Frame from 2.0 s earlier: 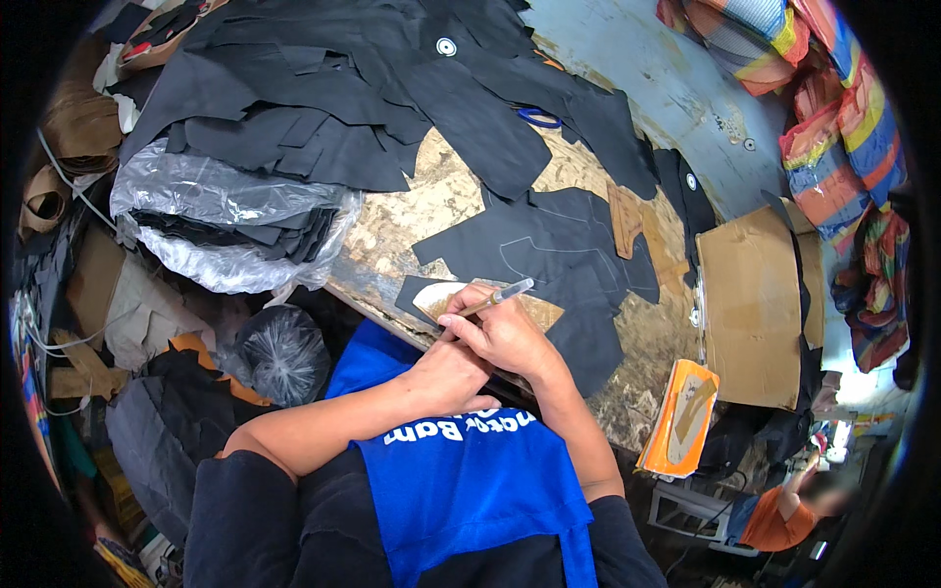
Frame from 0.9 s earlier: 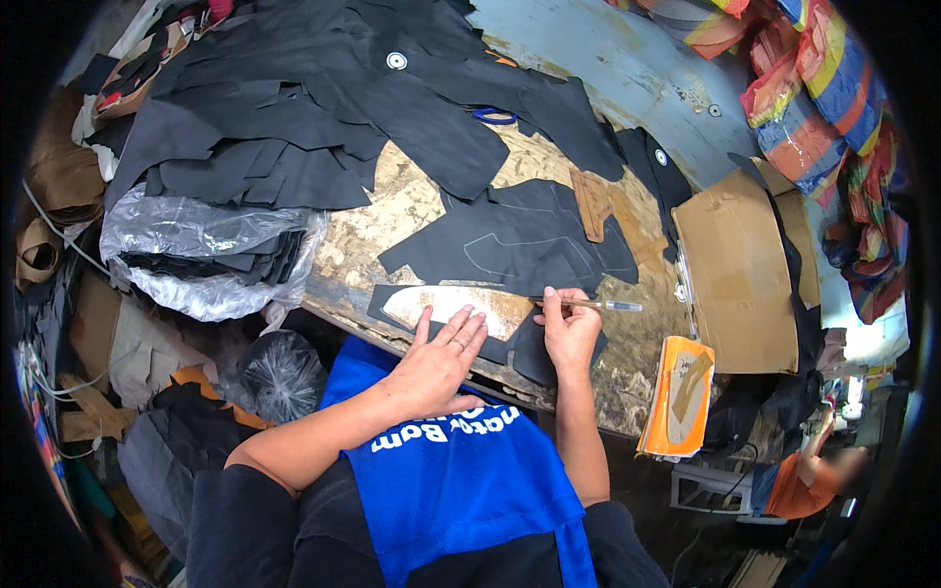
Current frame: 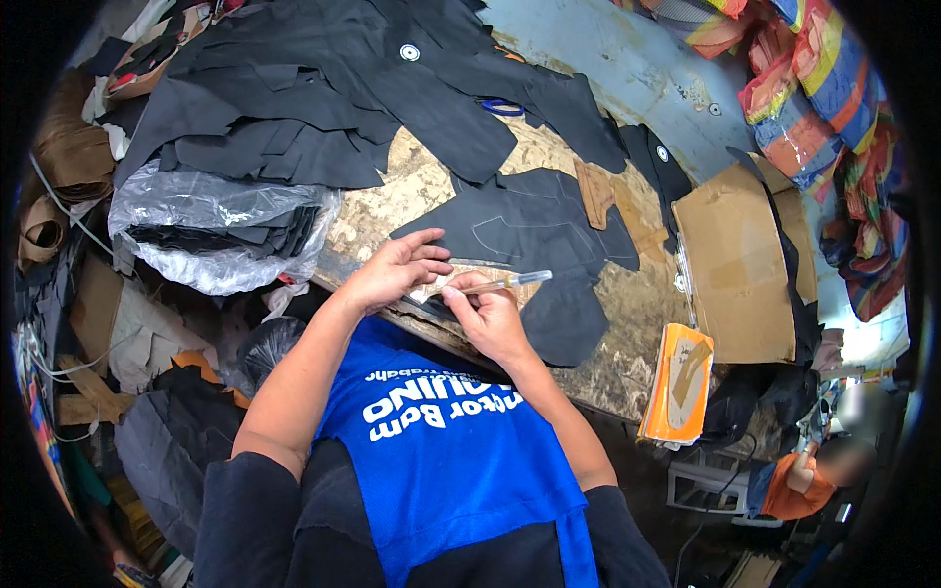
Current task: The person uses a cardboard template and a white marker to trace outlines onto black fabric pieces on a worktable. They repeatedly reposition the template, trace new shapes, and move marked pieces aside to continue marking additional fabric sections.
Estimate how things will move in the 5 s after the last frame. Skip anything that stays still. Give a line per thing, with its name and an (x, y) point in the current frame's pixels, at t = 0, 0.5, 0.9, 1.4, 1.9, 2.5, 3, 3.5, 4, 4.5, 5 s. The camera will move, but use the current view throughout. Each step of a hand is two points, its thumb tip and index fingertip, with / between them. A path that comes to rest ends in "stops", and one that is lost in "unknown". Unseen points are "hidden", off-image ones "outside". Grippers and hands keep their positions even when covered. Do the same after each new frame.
white marker pen: (504, 284) (481, 269) (570, 295) (530, 282) (543, 300) (599, 386) (642, 298) (594, 219) (585, 199) (628, 200) (551, 313)
long curved cardboard template: (468, 284) (466, 277) (477, 284) (452, 315) (453, 315) (590, 306) (692, 357) stops
short angular cardboard template: (594, 193) (594, 193) (594, 193) (594, 193) (594, 193) (594, 193) (594, 193) (594, 185) (594, 185) (621, 193) (539, 284)
black fabric piece with narrow arm: (547, 316) (547, 316) (547, 316) (547, 316) (547, 316) (540, 307) (529, 300) (493, 287) (512, 283) (508, 254) (495, 264)
left hand: (428, 270)/(441, 233) (431, 268)/(440, 231) (440, 287)/(451, 249) (457, 348)/(456, 336) (454, 347)/(454, 339) (414, 288)/(412, 271) (413, 284)/(400, 269) (375, 261)/(369, 243) (385, 257)/(380, 228) (485, 343)/(493, 291) (502, 313)/(508, 275)
right hand: (445, 289)/(446, 292) (436, 289)/(440, 292) (535, 302)/(538, 309) (493, 273)/(494, 275) (505, 275)/(506, 273) (613, 343)/(629, 336) (641, 256)/(640, 259) (593, 212)/(609, 203) (590, 202)/(610, 202) (620, 202)/(640, 190) (539, 310)/(561, 305)

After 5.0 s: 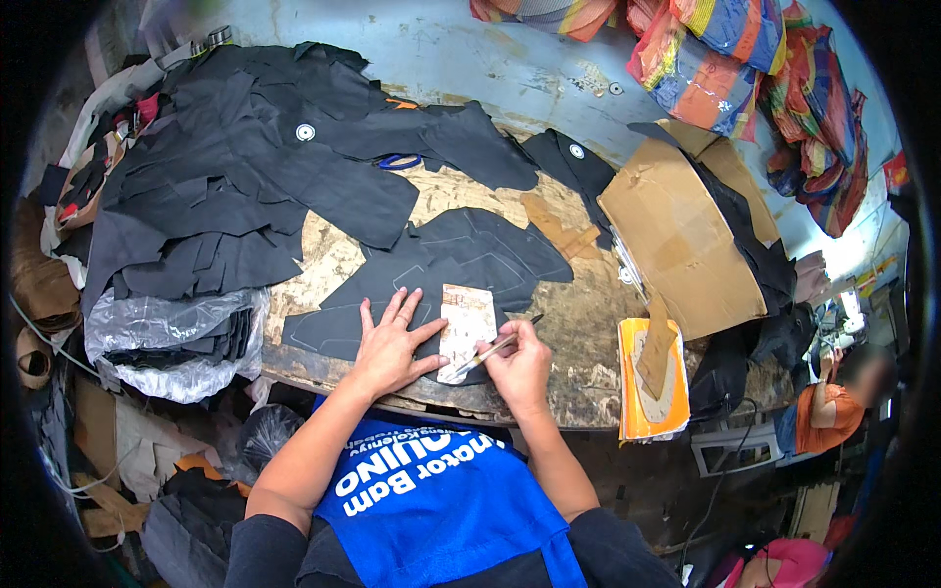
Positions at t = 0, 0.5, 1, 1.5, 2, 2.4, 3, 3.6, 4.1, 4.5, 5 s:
white marker pen: (494, 348) (491, 350) (495, 362) (478, 332) (473, 250) (518, 267) (540, 343) (496, 369) (494, 372) (523, 309) (533, 331)
short angular cardboard template: (468, 326) (459, 325) (461, 315) (459, 318) (449, 309) (461, 311) (463, 322) (464, 320) (463, 321) (463, 322) (413, 326)
left hand: (445, 362)/(442, 324) (435, 357)/(436, 319) (446, 368)/(449, 361) (512, 421)/(486, 389) (467, 360)/(469, 332) (454, 357)/(468, 324) (450, 350)/(470, 319) (453, 350)/(469, 316) (450, 350)/(468, 314) (452, 355)/(467, 320) (428, 380)/(413, 334)
right hand: (482, 348)/(501, 338) (477, 346)/(489, 329) (489, 334)/(494, 323) (447, 360)/(451, 358) (448, 267)/(455, 272) (482, 274)/(488, 280) (502, 336)/(504, 339) (452, 369)/(455, 367) (452, 375)/(455, 371) (489, 329)/(493, 336) (495, 319)/(496, 321)

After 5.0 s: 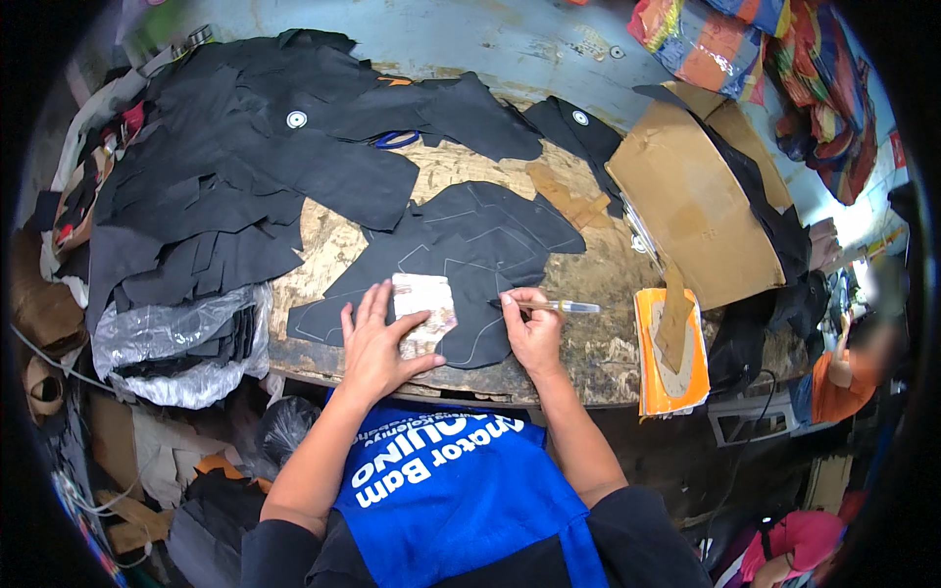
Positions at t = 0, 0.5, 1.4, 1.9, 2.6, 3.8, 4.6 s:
white marker pen: (547, 306) (548, 307) (612, 342) (633, 339) (831, 214) (464, 274) (491, 293)
short angular cardboard template: (422, 309) (413, 315) (327, 310) (348, 324) (346, 322) (437, 270) hidden
black fabric piece with narrow arm: (459, 320) (459, 320) (515, 322) (546, 317) (727, 181) hidden hidden
jagged black fabric piece with outlines: (470, 223) (470, 223) (470, 223) (470, 223) (470, 223) (465, 194) (475, 190)
rounded black fabric piece: (357, 181) (357, 181) (357, 181) (357, 181) (357, 181) (328, 175) (400, 266)
left hand: (441, 364)/(423, 316) (425, 352)/(411, 316) (314, 335)/(311, 324) (353, 351)/(336, 315) (353, 351)/(334, 317) (367, 206)/(364, 196) (341, 228)/(344, 192)
right hand: (506, 296)/(508, 298) (508, 296)/(508, 297) (597, 318)/(606, 305) (625, 309)/(626, 298) (797, 181)/(803, 164) (436, 292)/(449, 236) (483, 292)/(479, 261)

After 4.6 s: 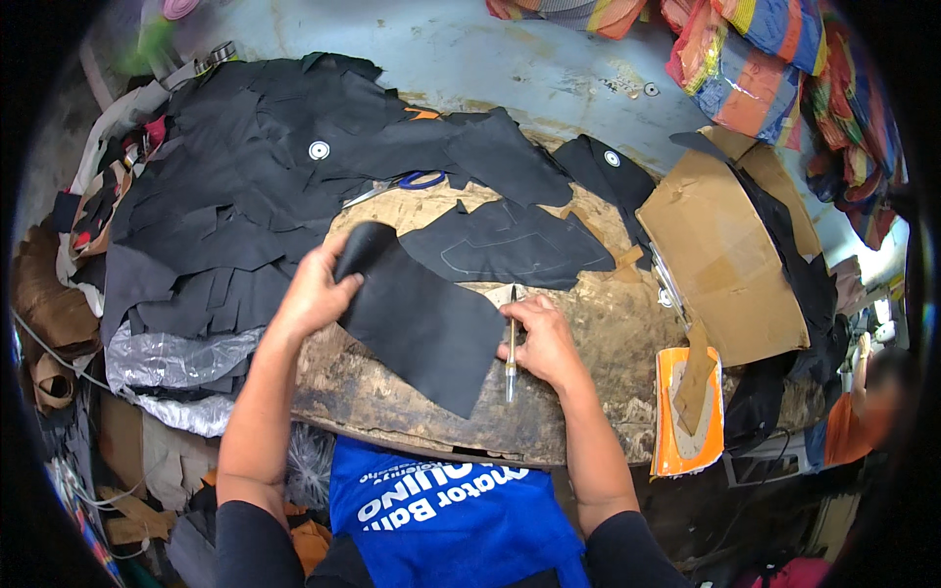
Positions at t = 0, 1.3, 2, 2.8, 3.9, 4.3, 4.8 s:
white marker pen: (512, 347) (569, 392) (608, 408) (627, 336) (506, 342) (505, 340) (542, 336)
short angular cardboard template: hidden hidden (511, 305) (553, 292) (447, 350) stops
rounded black fabric piece: (419, 319) (427, 324) (435, 370) (427, 375) (470, 374) stops
left hand: (360, 276)/(365, 237) (381, 290)/(445, 278) (355, 361)/(366, 313) (372, 369)/(381, 333) (426, 403)/(419, 367) (511, 439)/(491, 379) (517, 445)/(484, 378)
right hand: (504, 345)/(501, 314) (538, 354)/(563, 316) (547, 372)/(554, 352) (578, 310)/(600, 298) (479, 336)/(489, 315) (488, 320)/(486, 307) (484, 316)/(478, 305)

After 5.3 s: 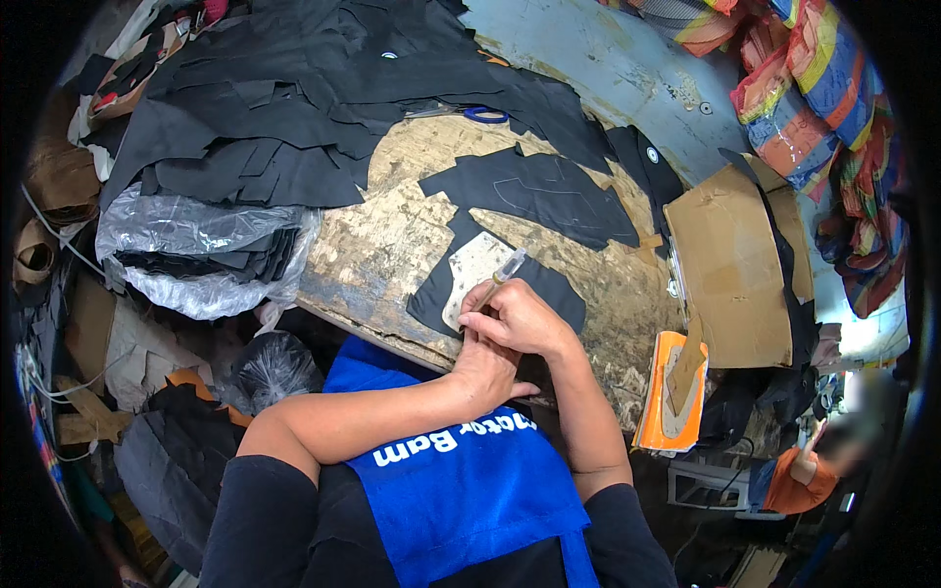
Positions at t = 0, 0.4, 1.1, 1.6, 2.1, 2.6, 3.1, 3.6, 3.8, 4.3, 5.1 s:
white marker pen: (493, 285) (482, 286) (484, 226) (525, 203) (577, 250) (488, 360) (597, 344) (572, 339) (566, 341) (568, 355) (541, 315)
short angular cardboard template: (475, 270) (477, 267) (461, 288) (474, 259) (486, 273) (485, 271) (535, 307) (523, 308) (522, 307) (528, 309) (531, 304)
left hand: (530, 394)/(513, 326) (530, 392)/(517, 325) (519, 360)/(496, 325) (508, 320)/(494, 278) (474, 285)/(486, 269) (479, 295)/(462, 244) (519, 338)/(520, 329) (468, 341)/(470, 309) (466, 335)/(470, 309) (496, 364)/(507, 328) (521, 425)/(533, 367)
right hand: (465, 319)/(472, 319) (455, 320)/(466, 319) (452, 245)/(459, 247) (490, 214)/(494, 218) (536, 248)/(537, 258) (448, 363)/(455, 355) (559, 314)/(570, 298) (552, 317)/(572, 299) (551, 322)/(570, 304) (551, 329)/(569, 313) (495, 318)/(495, 316)

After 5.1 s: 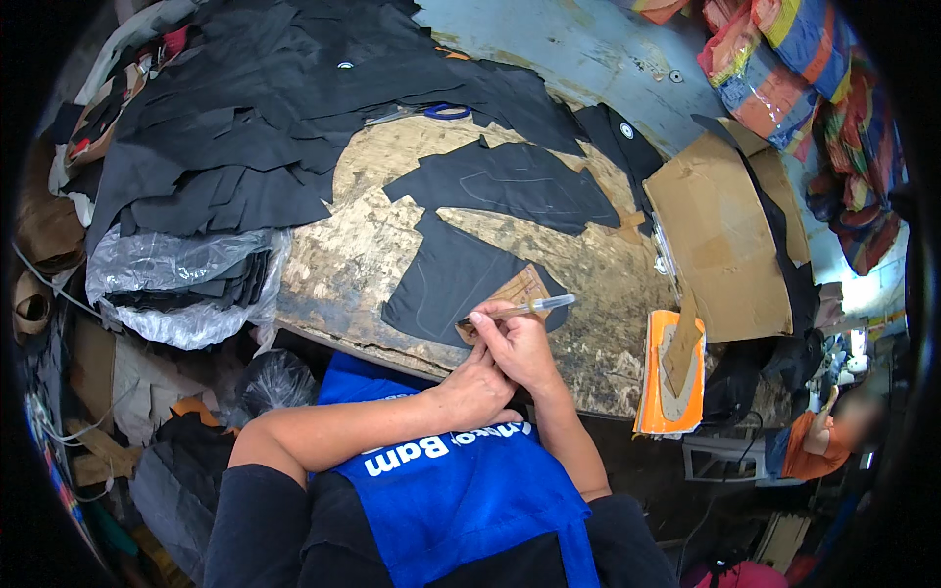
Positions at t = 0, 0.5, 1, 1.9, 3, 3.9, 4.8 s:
white marker pen: (522, 309) (575, 255) (599, 298) (513, 346) (589, 343) (593, 342) (598, 317)
short angular cardboard template: (512, 298) (507, 305) (511, 303) (527, 305) (475, 280) (442, 269) (452, 264)
left hand: (515, 422)/(521, 362) (519, 407)/(526, 334) (515, 401)/(524, 331) (536, 275)/(518, 299) (463, 312)/(441, 269) (443, 303)/(420, 288) (453, 312)/(444, 295)
right hand: (475, 316)/(475, 315) (541, 255)/(541, 261) (563, 288)/(562, 294) (469, 336)/(472, 330) (547, 320)/(546, 321) (554, 320)/(554, 320) (552, 295)/(554, 295)

